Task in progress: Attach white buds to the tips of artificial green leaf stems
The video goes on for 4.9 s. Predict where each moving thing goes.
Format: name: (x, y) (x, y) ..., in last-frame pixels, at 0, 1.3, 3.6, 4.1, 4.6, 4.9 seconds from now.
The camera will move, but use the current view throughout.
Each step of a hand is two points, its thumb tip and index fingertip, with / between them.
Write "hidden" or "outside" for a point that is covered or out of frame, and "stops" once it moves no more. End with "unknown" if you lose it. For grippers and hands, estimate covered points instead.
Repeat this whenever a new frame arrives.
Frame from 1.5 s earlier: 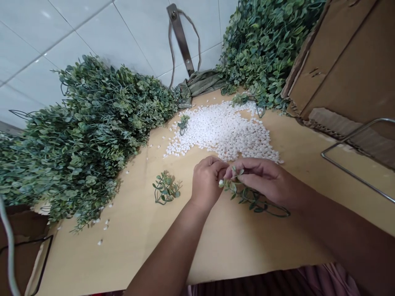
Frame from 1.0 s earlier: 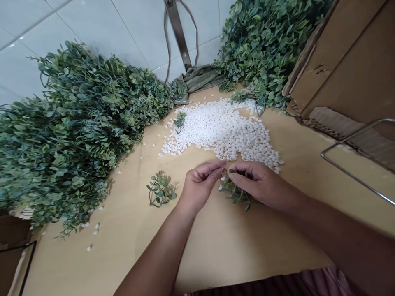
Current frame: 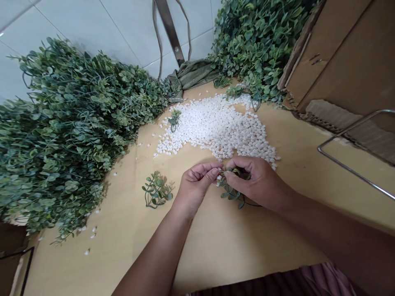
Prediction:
green leaf sprig: (157, 190) (157, 190) (169, 200) (210, 171) (208, 187) (211, 183)
left hand: (223, 171)/(222, 167) (227, 172)/(223, 167) (160, 181)/(160, 173) (203, 173)/(196, 162) (192, 168)/(192, 161) (199, 151)/(202, 147)
right hand: (228, 175)/(229, 183) (230, 175)/(238, 182) unknown

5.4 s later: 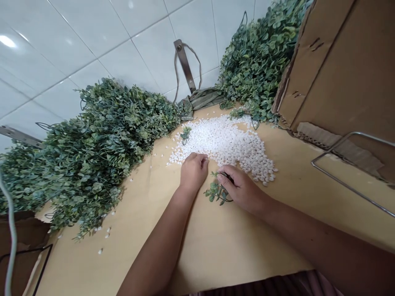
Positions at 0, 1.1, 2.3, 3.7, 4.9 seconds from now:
green leaf sprig: (218, 190) (222, 193) (221, 192) (224, 180) (226, 187)
left hand: (204, 161)/(207, 159) (214, 181)/(214, 176) (217, 181)/(215, 176) (215, 180)/(218, 180) (217, 174)/(214, 174)
right hand: (218, 176)/(221, 183) (217, 180)/(219, 184) (220, 179)/(221, 183) (223, 166)/(227, 167) (222, 178)/(227, 185)

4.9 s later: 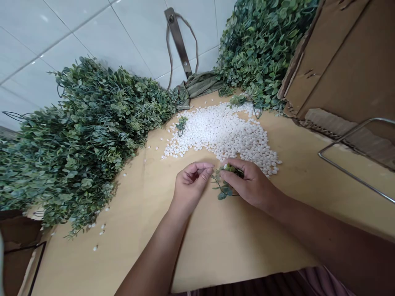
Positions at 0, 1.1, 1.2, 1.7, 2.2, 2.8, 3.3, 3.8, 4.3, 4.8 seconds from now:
green leaf sprig: (225, 183) (231, 174) (230, 174) (229, 175) (221, 181) stops
left hand: (215, 169)/(212, 168) (201, 159)/(204, 154) (199, 159)/(202, 155) (203, 158)/(206, 159) (213, 173)/(213, 169) (211, 172)/(210, 169) (212, 170)/(211, 169) (211, 170)/(211, 168) (213, 171)/(212, 169) (216, 171)/(215, 170)
right hand: (221, 172)/(227, 180) (225, 162)/(230, 169) (224, 163)/(227, 169) (223, 164)/(226, 171) (217, 176)/(218, 182) (215, 175)/(216, 182) (216, 174)/(217, 182) (217, 175)/(218, 183) (217, 177)/(226, 188) (217, 175)/(221, 186)

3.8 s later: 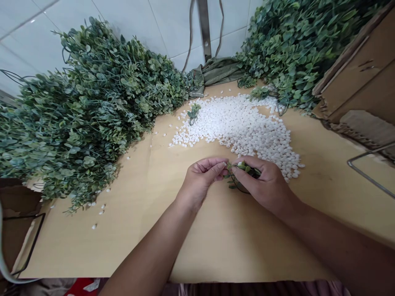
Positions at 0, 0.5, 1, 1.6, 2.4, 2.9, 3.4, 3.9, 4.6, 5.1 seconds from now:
green leaf sprig: (237, 175) (237, 178) (237, 178) (237, 171) (233, 180) (241, 183) (243, 184) (242, 188) stops
left hand: (229, 165)/(228, 162) (231, 166)/(228, 163) (234, 167)/(232, 165) (226, 166)/(224, 159) (230, 173)/(225, 162) (206, 154)/(208, 152) (210, 140)/(212, 141) (227, 170)/(223, 165) (228, 170)/(225, 167) (230, 170)/(227, 169)
right hand: (234, 171)/(234, 179) (233, 172)/(242, 186) (234, 171)/(237, 183) (234, 163)/(229, 164) (228, 172)/(224, 165) (237, 171)/(231, 172) (234, 166)/(240, 180) (234, 173)/(233, 183) (234, 171)/(234, 180) (237, 170)/(236, 179)

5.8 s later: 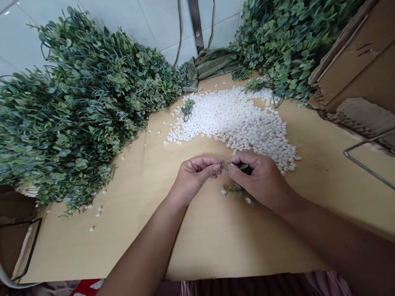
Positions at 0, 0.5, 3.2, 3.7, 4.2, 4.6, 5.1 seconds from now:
green leaf sprig: (188, 109) (188, 109) (186, 108) (192, 103) (222, 144) (215, 149) (215, 152)
left hand: (225, 167)/(222, 165) (226, 167)/(222, 166) (185, 118)/(183, 118) (196, 122)/(190, 133) (233, 165)/(217, 167) (236, 166)/(223, 163) (228, 165)/(215, 167)

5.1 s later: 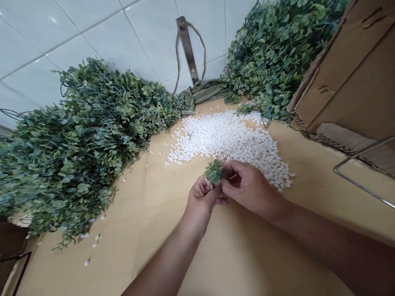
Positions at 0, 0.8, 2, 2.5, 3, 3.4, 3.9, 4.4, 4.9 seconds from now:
green leaf sprig: (214, 173) (218, 183) (216, 200) (218, 191) (225, 195) stops
left hand: (227, 186)/(216, 188) (234, 194)/(230, 192) (176, 163)/(180, 160) (181, 159)/(181, 161) (221, 174)/(218, 172) (223, 178)/(220, 173) stops
right hand: (223, 182)/(218, 178) (220, 188)/(220, 181) (219, 190)/(227, 197) (220, 183)/(224, 191) (219, 182)/(223, 188) (222, 180)/(227, 187) stops

